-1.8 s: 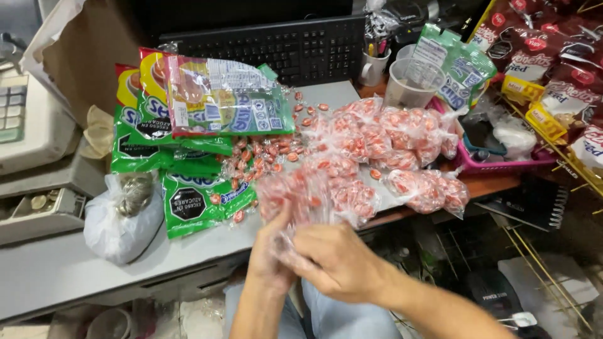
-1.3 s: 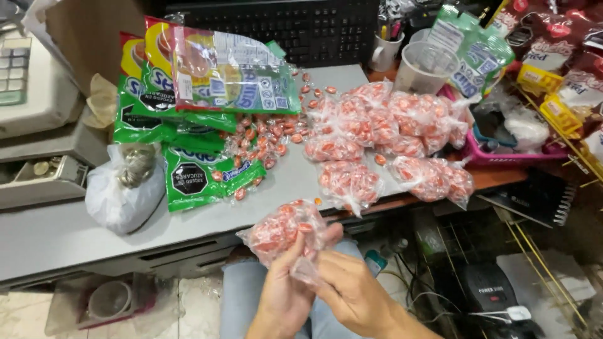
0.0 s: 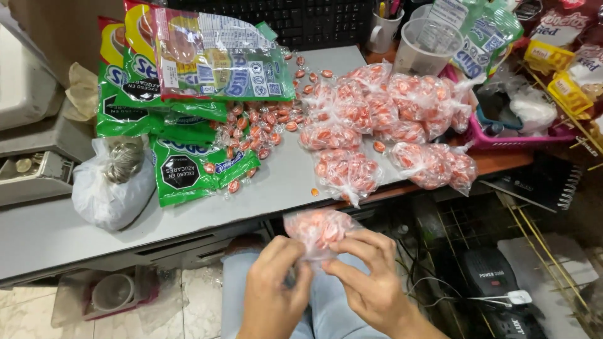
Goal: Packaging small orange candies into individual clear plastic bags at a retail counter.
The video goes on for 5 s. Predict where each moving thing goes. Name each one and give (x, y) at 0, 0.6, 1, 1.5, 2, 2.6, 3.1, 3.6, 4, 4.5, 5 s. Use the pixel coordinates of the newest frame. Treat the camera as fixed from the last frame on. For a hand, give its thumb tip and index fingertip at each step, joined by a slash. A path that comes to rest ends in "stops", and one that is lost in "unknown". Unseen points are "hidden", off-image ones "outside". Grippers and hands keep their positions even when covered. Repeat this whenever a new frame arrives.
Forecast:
clear bag of orange candies: (318, 232) (326, 261) (329, 271) (308, 242) (323, 242) (396, 124) (370, 99) (369, 101) hidden hidden hidden
small clear plastic candy bag: hidden hidden hidden hidden hidden hidden (525, 86) (499, 78) (414, 141) (363, 141) (216, 165)
empty pink and green Avena packet: (224, 57) (224, 57) (224, 57) (224, 57) (224, 57) (224, 57) (224, 57) (224, 57) (224, 57) (224, 57) outside
left hand: (303, 259)/(308, 259) (325, 263)/(336, 254) (318, 258)/(332, 247) (316, 251)/(315, 255) (333, 260)/(327, 252) (393, 114)/(388, 95) (397, 126)/(387, 90) (421, 138)/(420, 132) (424, 143)/(410, 145) (321, 157)/(344, 146) (188, 176)/(209, 159)
right hand: (338, 265)/(324, 263) (337, 254)/(330, 254) (337, 256)/(354, 245) (325, 251)/(328, 249) (336, 247)/(332, 249) (414, 165)/(420, 136) (505, 95)/(520, 76) (522, 92)/(529, 90) (426, 138)/(451, 127) (388, 92)/(378, 83) (257, 47)/(247, 7)

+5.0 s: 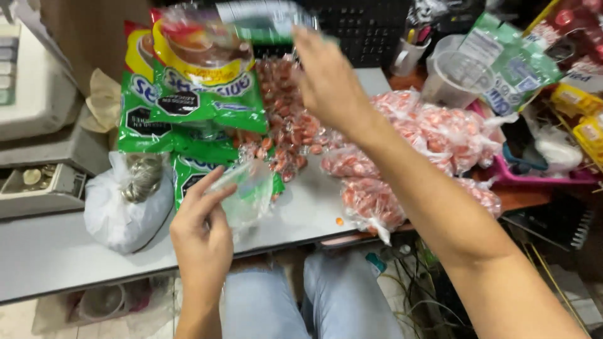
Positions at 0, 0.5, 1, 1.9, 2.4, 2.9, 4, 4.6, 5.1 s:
small clear plastic candy bag: (245, 195) (271, 173) (307, 103) (314, 105) (315, 106) (315, 108) (308, 112) (307, 111) (312, 119)
empty pink and green Avena packet: (245, 21) (221, 58) stops
left hand: (215, 206)/(238, 189) (247, 164)/(268, 153) (292, 98)/(301, 84) (306, 110)/(304, 82) (309, 108)/(298, 79) (304, 105)/(297, 75) (298, 105)/(293, 75) (292, 105)/(290, 78) (307, 107)/(302, 74)
right hand: (293, 73)/(288, 33) (322, 104)/(333, 87) (337, 93)/(331, 89) (342, 101)/(330, 92) (326, 84)/(326, 74) (325, 78)/(312, 57) (315, 60)/(310, 48) (332, 75)/(334, 67) (310, 71)/(312, 62)

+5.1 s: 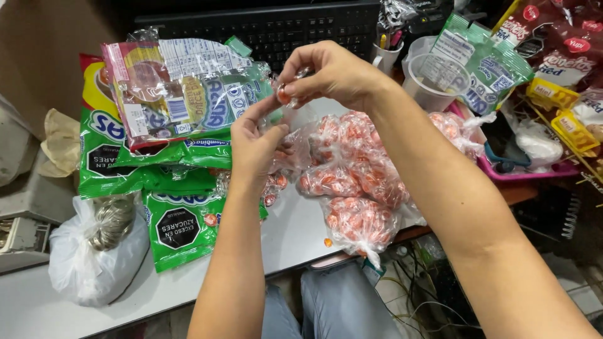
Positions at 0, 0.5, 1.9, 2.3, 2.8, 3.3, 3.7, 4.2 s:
small clear plastic candy bag: (292, 139) (294, 136) (286, 133) (282, 132) (284, 132) (279, 131) (293, 182) (234, 181)
empty pink and green Avena packet: (187, 92) (187, 92) (187, 92) (187, 92) (187, 92) (187, 92) (136, 87) (144, 106)
left hand: (285, 128)/(277, 95) (287, 123)/(274, 91) (283, 124)/(264, 91) (274, 125)/(259, 93) (277, 125)/(263, 93) (271, 123)/(255, 88) (271, 165)/(291, 135) (203, 153)/(195, 124)
right hand: (285, 93)/(285, 83) (274, 96)/(274, 84) (271, 80)/(270, 70) (287, 130)/(291, 131) (294, 79)/(291, 70) (276, 64)/(274, 58) (221, 90)/(215, 79) (267, 144)/(270, 110)

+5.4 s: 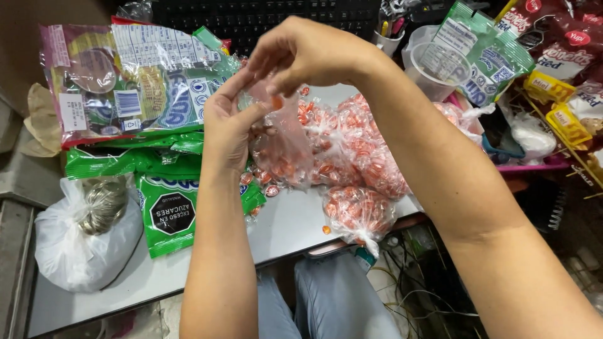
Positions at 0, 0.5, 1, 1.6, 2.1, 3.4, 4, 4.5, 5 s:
small clear plastic candy bag: (281, 137) (276, 127) (279, 137) (253, 121) (267, 124) stops
left hand: (273, 105)/(253, 66) (267, 105)/(249, 69) (273, 106)/(254, 70) (237, 95)/(212, 49) (260, 104)/(245, 65) (261, 106)/(245, 63) (259, 103)/(242, 68) (268, 105)/(252, 63) (265, 104)/(246, 65)
right hand: (268, 89)/(249, 74) (305, 103)/(300, 98) (258, 74)/(255, 66) (275, 122)/(280, 128) (287, 53)/(282, 41) (297, 87)/(297, 82) (295, 114)/(295, 108) (269, 52)/(266, 40) (299, 105)/(293, 97)

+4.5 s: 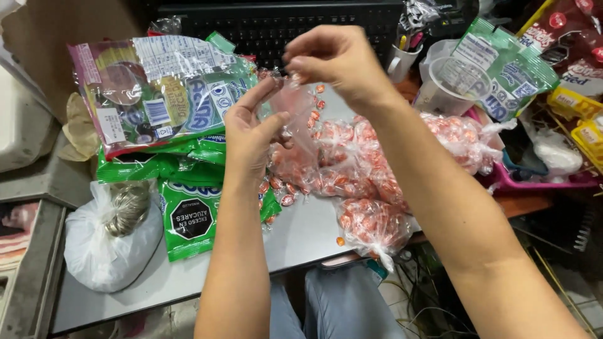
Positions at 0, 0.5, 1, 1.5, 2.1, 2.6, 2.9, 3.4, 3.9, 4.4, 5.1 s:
small clear plastic candy bag: (294, 134) (290, 133) (291, 134) (289, 133) (290, 136) (287, 131) (291, 133) (323, 144) outside outside (261, 334)
left hand: (288, 114)/(273, 75) (285, 114)/(268, 76) (285, 117)/(268, 76) (283, 115)/(266, 74) (284, 115)/(267, 76) (282, 115)/(265, 76) (283, 116)/(267, 76) (299, 119)/(291, 73) (326, 327)/outside outside outside
right hand: (291, 64)/(288, 53) (316, 114)/(310, 107) (301, 73)/(301, 66) (313, 118)/(310, 103) (293, 80)/(297, 65) (313, 102)/(310, 98) (322, 77)/(324, 68) (332, 127)/(339, 126) (349, 317)/(374, 321) outside outside/(334, 338)

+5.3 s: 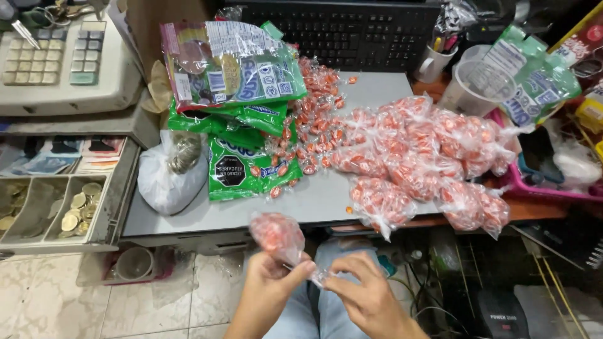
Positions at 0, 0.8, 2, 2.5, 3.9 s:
small clear plastic candy bag: (279, 239) (357, 231) (320, 239) hidden hidden
knotted bag of orange candies: (382, 202) (382, 202) (382, 202) (401, 195) (395, 163)
knotted bag of orange candies: (474, 207) (474, 207) (474, 207) (474, 207) (469, 153)
left hand: (312, 268)/(308, 261) (344, 215)/(359, 198) (329, 244)/(323, 229) (416, 209)/(403, 146) (423, 159)/(423, 132)
right hand: (340, 283)/(326, 280) (353, 216)/(364, 206) (337, 220)/(328, 221) (409, 147)/(440, 116) (427, 149)/(417, 140)

